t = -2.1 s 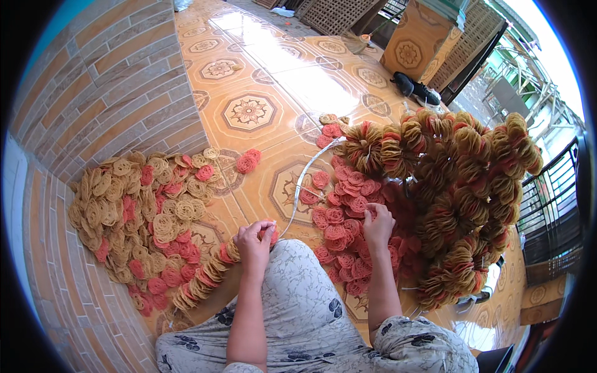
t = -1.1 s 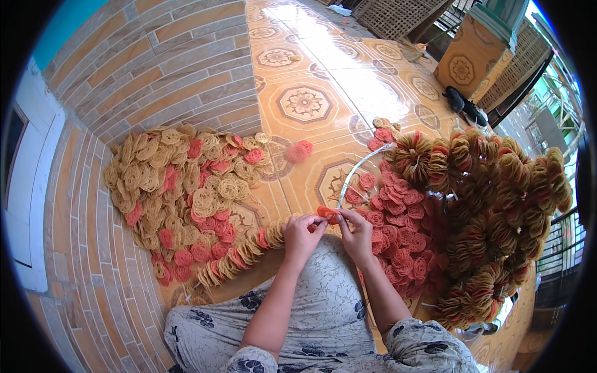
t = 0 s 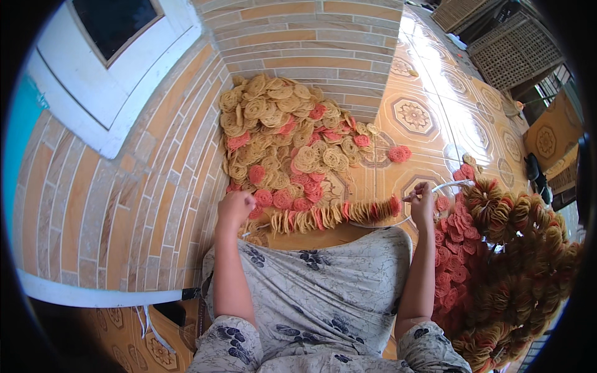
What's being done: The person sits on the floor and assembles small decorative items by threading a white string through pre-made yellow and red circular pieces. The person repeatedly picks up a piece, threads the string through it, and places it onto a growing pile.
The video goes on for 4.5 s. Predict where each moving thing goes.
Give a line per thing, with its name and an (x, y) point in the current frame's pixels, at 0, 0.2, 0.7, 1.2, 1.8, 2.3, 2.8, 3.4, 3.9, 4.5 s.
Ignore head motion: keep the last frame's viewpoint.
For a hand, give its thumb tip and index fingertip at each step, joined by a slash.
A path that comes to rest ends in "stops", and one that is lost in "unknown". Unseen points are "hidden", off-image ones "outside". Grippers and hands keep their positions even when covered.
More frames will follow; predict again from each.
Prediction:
string of yellow and red circular pieces: (331, 215) (334, 214) (338, 213) (335, 214) (336, 213) (328, 213) (309, 205) (322, 205) (319, 204) (315, 202)
left hand: (256, 209)/(254, 206) (242, 236)/(237, 229) (249, 224)/(248, 221) (245, 221)/(242, 216) (245, 218)/(245, 219) (234, 210)/(237, 211) (221, 206)/(224, 206) (243, 200)/(247, 196) (252, 201)/(253, 198) (244, 200)/(247, 199)
right hand: (412, 192)/(416, 187) (406, 178)/(409, 172) (410, 181)/(410, 177) (409, 181)/(414, 177) (408, 181)/(413, 177) (408, 180)/(416, 178) (395, 182)/(403, 178) (398, 182)/(393, 184) (383, 190)/(383, 189) (388, 174)/(386, 178)

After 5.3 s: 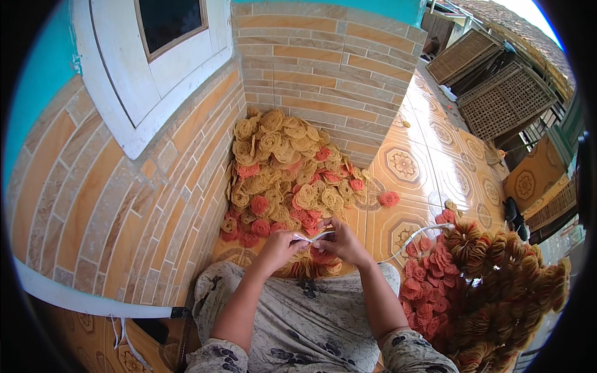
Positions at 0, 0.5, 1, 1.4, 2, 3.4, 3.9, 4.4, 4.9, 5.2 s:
string of yellow and red circular pieces: (308, 265) (308, 267) (320, 258) (321, 250) (317, 242) (306, 262) (309, 264) (306, 261) (307, 258) (308, 256)
left hand: (304, 244)/(304, 241) (309, 237)/(304, 239) (311, 232)/(303, 227) (305, 242)/(301, 248) (291, 237)/(296, 240) (306, 251)/(303, 246) (306, 252)/(302, 250) (299, 247)/(298, 247) stops
right hand: (316, 241)/(315, 233) (314, 246)/(314, 243) (312, 235)/(315, 236) (331, 227)/(332, 231) (334, 226)/(334, 233) (312, 250)/(312, 241) (314, 247)/(312, 241) (312, 256)/(312, 253) (310, 242)/(310, 244) (324, 232)/(321, 238)

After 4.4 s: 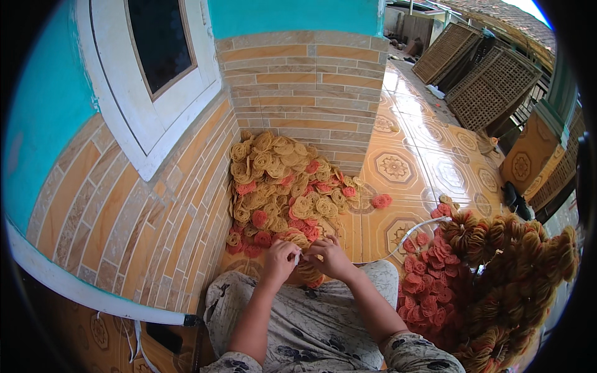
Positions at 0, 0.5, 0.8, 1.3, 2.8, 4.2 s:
right hand: (309, 259)/(309, 256) (307, 247)/(308, 249) (318, 236)/(318, 242) (322, 237)/(325, 244) (303, 251)/(303, 250) (314, 238)/(313, 240)

